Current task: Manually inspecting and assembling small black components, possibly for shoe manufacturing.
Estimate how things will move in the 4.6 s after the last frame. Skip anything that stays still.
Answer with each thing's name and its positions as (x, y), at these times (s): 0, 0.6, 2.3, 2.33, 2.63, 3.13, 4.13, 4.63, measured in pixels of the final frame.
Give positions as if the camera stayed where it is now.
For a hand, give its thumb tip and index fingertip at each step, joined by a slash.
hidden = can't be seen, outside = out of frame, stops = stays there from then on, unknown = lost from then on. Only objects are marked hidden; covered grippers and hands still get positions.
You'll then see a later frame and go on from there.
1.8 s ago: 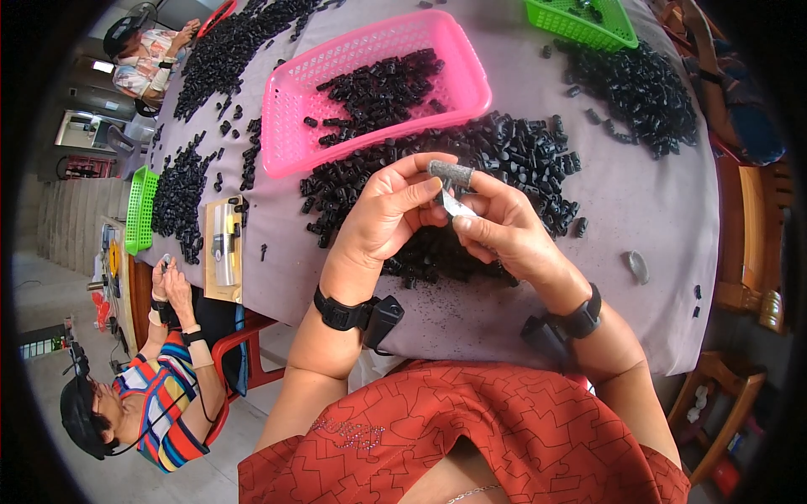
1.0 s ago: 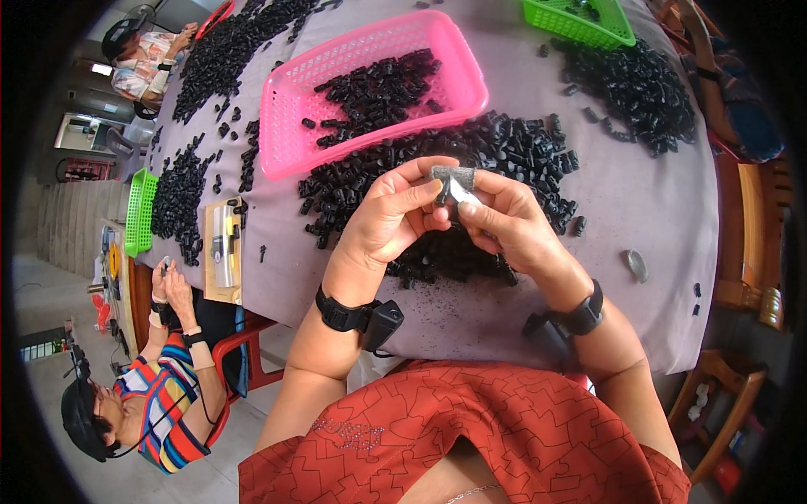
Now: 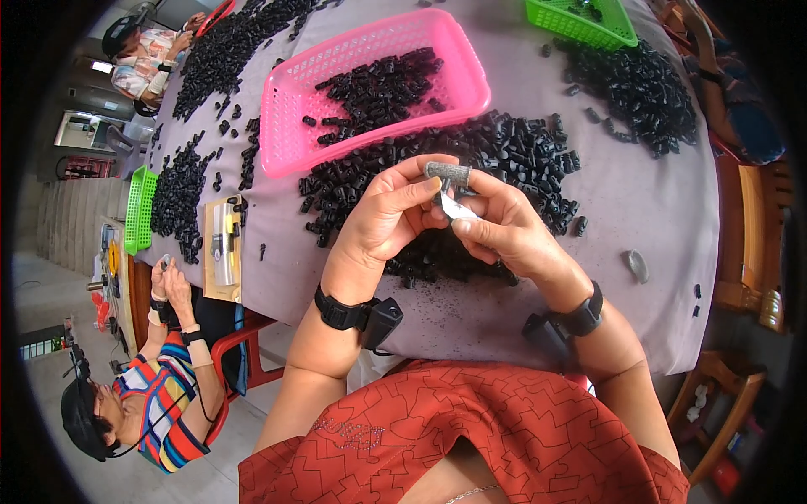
small trimming knife: (459, 213) (466, 197) (475, 186) (475, 186) (471, 187) (473, 188) (469, 190) (459, 208)
left hand: (433, 181)/(451, 159) (436, 182)/(458, 160) (386, 168)/(384, 144) (386, 170)/(384, 143) (381, 173)/(379, 146) (379, 176)/(378, 150) (412, 165)/(425, 155) (425, 170)/(432, 152)
right hand: (457, 217)/(437, 173) (464, 203)/(445, 184) (469, 188)/(459, 188) (469, 188)/(458, 188) (468, 189)/(455, 186) (469, 190)/(458, 190) (466, 192)/(452, 173) (455, 208)/(441, 168)

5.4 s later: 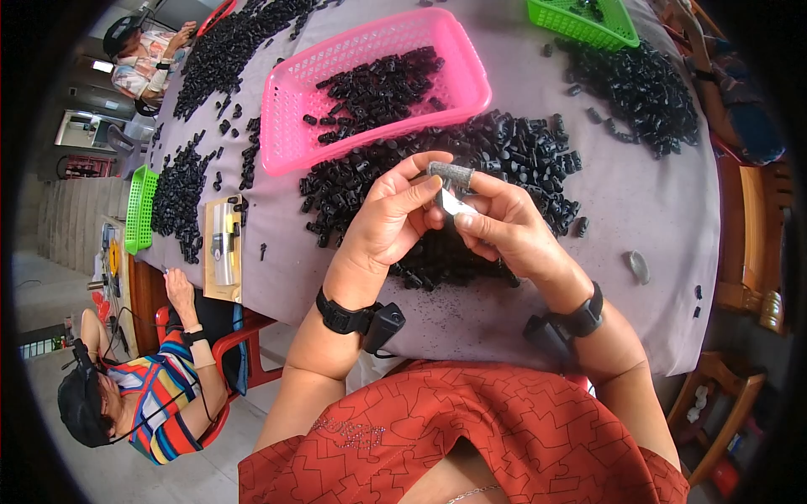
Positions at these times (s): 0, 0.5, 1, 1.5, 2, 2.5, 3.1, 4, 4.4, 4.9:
small trimming knife: (459, 209) (458, 211) (463, 207) (464, 205) (465, 202) (468, 195) (468, 191) (472, 189) stops
small black plastic part: (444, 190) (444, 191) (445, 192) (445, 192) (444, 191) (447, 190) (332, 132) hidden hidden hidden
left hand: (435, 176)/(448, 154) (435, 177)/(446, 154) (436, 177)/(448, 155) (435, 177)/(450, 157) (434, 175)/(456, 155) (439, 179)/(459, 158) (336, 139)/(327, 122) (395, 158)/(392, 134) (428, 189)/(429, 164) (423, 183)/(428, 158)
right hand: (458, 209)/(440, 175) (458, 214)/(439, 171) (461, 209)/(442, 172) (460, 209)/(442, 171) (462, 207)/(442, 175) (466, 200)/(444, 179) (465, 195)/(450, 190) (469, 190)/(457, 188) stops

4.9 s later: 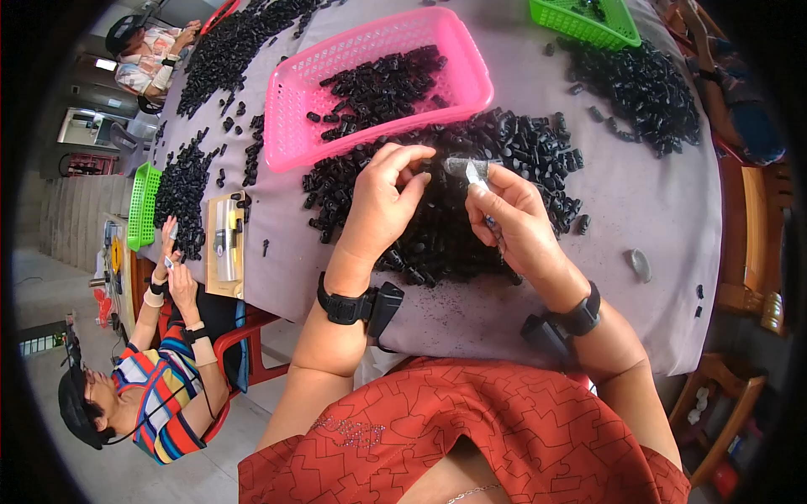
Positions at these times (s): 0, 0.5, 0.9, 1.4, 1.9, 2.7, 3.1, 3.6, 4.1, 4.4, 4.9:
small trimming knife: (478, 183) (477, 181) (476, 183) (470, 189) (465, 195) (469, 190) (477, 184) (476, 184) (477, 183) (475, 185) (465, 197)
small black plastic part: (417, 168) (424, 165) (424, 169) (434, 175) (435, 174) (445, 178) (458, 192) (461, 199) (454, 185) (450, 182) (443, 176)
left hand: (425, 180)/(430, 156) (431, 175)/(431, 156) (431, 175)/(432, 150) (429, 171)/(441, 154) (428, 170)/(438, 148) (432, 169)/(435, 159) (453, 187)/(451, 181) (458, 196)/(455, 197) (455, 191)/(456, 176) (447, 185)/(449, 169) (432, 170)/(440, 157)
right hand: (474, 183)/(461, 183) (473, 184)/(462, 183) (472, 185)/(461, 184) (465, 194)/(452, 186) (463, 201)/(450, 168) (466, 194)/(451, 171) (472, 187)/(456, 166) (469, 190)/(456, 172) (469, 190)/(458, 166) (469, 193)/(457, 167) (463, 204)/(454, 159)

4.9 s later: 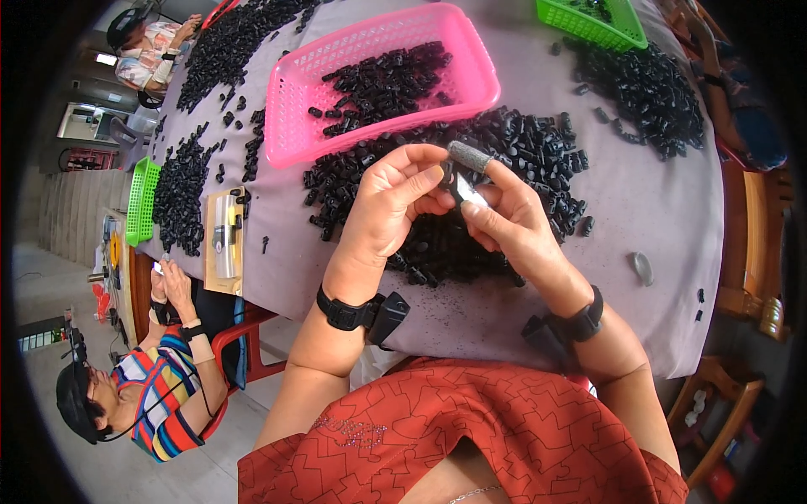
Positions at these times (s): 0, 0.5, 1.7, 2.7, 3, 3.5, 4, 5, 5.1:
small trimming knife: (470, 197) (464, 210) (466, 205) (473, 191) (477, 188) (477, 187) (481, 184) stops
small black plastic part: hidden hidden hidden hidden hidden (435, 165) (463, 182) (465, 193) (465, 194)
left hand: (437, 168)/(445, 155) (439, 173)/(452, 153) (439, 174)/(456, 155) (351, 133)/(344, 108) (417, 171)/(413, 139) (428, 171)/(427, 158) (452, 190)/(461, 172) (463, 202)/(465, 184) (462, 202)/(465, 185)
right hand: (468, 203)/(459, 157) (461, 216)/(447, 163) (462, 211)/(445, 170) (467, 193)/(452, 184) (471, 189)/(457, 182) (471, 192)/(460, 186) (476, 188)/(460, 164) (476, 189)/(466, 168) (475, 189)/(465, 168)

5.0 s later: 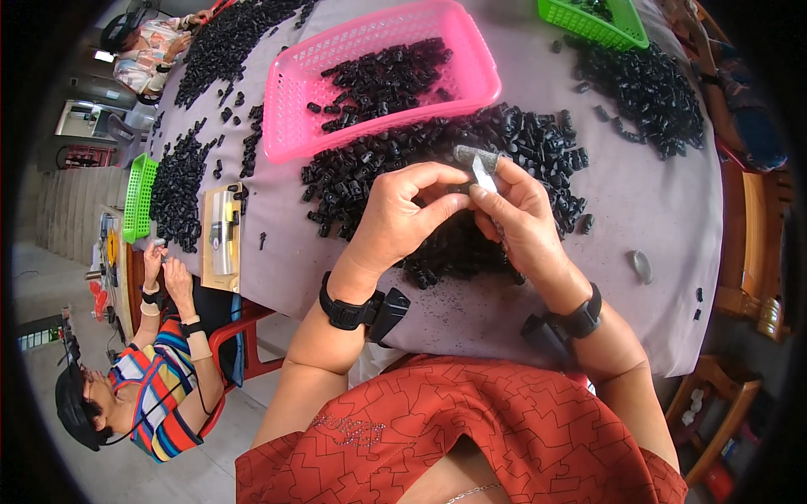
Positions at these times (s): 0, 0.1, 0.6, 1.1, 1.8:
small trimming knife: (484, 180) (484, 180) (484, 181) (475, 186) (458, 208)
small black plastic part: (464, 189) (464, 190) (460, 191) (446, 172) (444, 178)
left hand: (462, 199)/(464, 180) (461, 198)/(464, 181) (455, 186)/(467, 179) (435, 166)/(448, 156) (437, 161)/(438, 146)
right hand: (475, 186)/(465, 165) (474, 186)/(464, 164) (472, 188)/(465, 160) (470, 190)/(461, 157) (455, 215)/(448, 162)

